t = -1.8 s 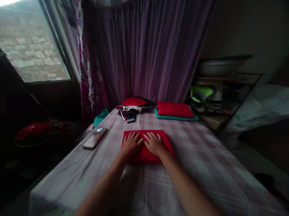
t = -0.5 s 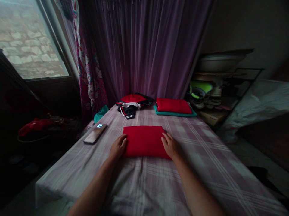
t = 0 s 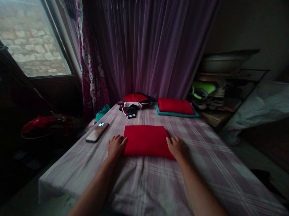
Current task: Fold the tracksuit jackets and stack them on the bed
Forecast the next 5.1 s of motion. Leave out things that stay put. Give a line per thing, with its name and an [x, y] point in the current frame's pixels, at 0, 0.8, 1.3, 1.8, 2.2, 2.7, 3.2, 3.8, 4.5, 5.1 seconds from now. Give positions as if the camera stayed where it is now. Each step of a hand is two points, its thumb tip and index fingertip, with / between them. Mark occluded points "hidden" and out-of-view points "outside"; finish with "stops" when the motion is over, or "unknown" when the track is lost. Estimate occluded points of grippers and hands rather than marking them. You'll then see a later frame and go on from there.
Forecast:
folded red jacket: [146, 141] [146, 141] [146, 141] [147, 141] [147, 141] [146, 141] [154, 134] [175, 97] [175, 103] [175, 103]
left hand: [126, 138]/[124, 138] [126, 138]/[126, 138] [126, 138]/[124, 131] [126, 138]/[129, 134] [127, 137]/[128, 134] [127, 137]/[129, 134] [135, 128]/[138, 124] [159, 95]/[160, 91] [139, 119]/[140, 118] [130, 116]/[130, 114]
right hand: [168, 138]/[169, 140] [167, 139]/[168, 136] [167, 138]/[166, 133] [168, 139]/[163, 136] [167, 139]/[163, 137] [169, 139]/[163, 137] [176, 134]/[171, 132] [194, 95]/[192, 94] [172, 112]/[172, 108] [164, 126]/[162, 125]

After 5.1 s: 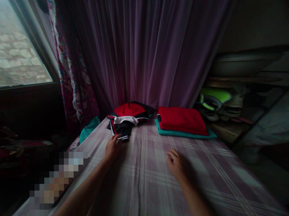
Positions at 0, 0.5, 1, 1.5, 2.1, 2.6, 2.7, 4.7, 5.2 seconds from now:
red, white and navy tracksuit jacket: [127, 115] [128, 115] [127, 117] [126, 135] [133, 141] [153, 149] [156, 148] [156, 151] [161, 160]
left hand: [120, 139]/[121, 135] [118, 124]/[118, 121] [122, 134]/[122, 132] [138, 180]/[140, 173] [116, 173]/[120, 165] [120, 156]/[122, 141] [119, 155]/[125, 140] [118, 150]/[113, 153] [99, 137]/[97, 139]
right hand: [169, 155]/[165, 153] [169, 156]/[165, 154] [170, 154]/[165, 150] [144, 186]/[140, 166] [187, 172]/[180, 167] [198, 174]/[199, 157] [201, 176]/[199, 159] [189, 194]/[196, 203] unknown

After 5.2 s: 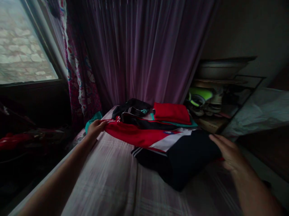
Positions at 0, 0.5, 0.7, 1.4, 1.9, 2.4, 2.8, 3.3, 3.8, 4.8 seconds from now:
red, white and navy tracksuit jacket: [154, 140] [150, 157] [150, 158] [145, 157] [144, 157] [147, 158] [145, 155] [146, 156] [146, 156] [146, 153]
left hand: [108, 121]/[106, 125] [99, 158]/[93, 161] [101, 153]/[99, 152] [121, 115]/[120, 113] [121, 132]/[122, 131] unknown

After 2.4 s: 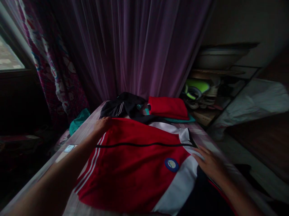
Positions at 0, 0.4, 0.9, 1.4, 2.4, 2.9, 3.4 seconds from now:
right hand: [193, 153]/[190, 149] [191, 136]/[190, 141] [188, 129]/[188, 126] [164, 119]/[164, 118] [215, 165]/[210, 165] [221, 177]/[215, 175] outside/[222, 206]

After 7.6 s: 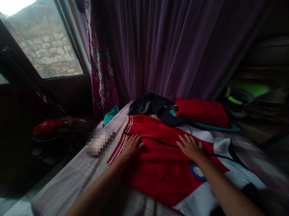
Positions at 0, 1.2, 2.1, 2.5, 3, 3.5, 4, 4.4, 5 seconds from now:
left hand: [143, 143]/[141, 137] [146, 147]/[145, 138] [118, 151]/[118, 145] [116, 153]/[117, 149] [117, 153]/[118, 148] [117, 153]/[116, 149] [117, 153]/[114, 150] [117, 152]/[115, 147] [119, 147]/[118, 149]
right hand: [178, 142]/[179, 136] [177, 149]/[177, 141] [195, 164]/[194, 155] [201, 166]/[199, 160] [200, 167]/[199, 161] [200, 167]/[199, 161] [202, 167]/[200, 162] [203, 165]/[199, 160] [145, 123]/[142, 123]

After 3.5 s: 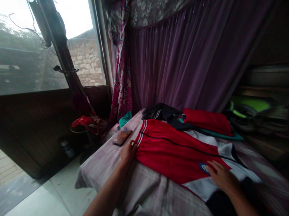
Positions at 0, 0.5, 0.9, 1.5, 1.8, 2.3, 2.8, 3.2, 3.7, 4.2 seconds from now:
left hand: [136, 144]/[134, 142] [136, 145]/[133, 143] [136, 143]/[133, 141] [137, 141]/[135, 143] [138, 144]/[135, 146] stops
right hand: [207, 166]/[205, 163] [208, 166]/[207, 163] [208, 162]/[205, 160] [157, 125]/[155, 125] [148, 124]/[147, 122] [148, 120]/[148, 122] [147, 123]/[147, 122] [147, 131]/[147, 128] [176, 153]/[175, 146] [186, 159]/[186, 151]

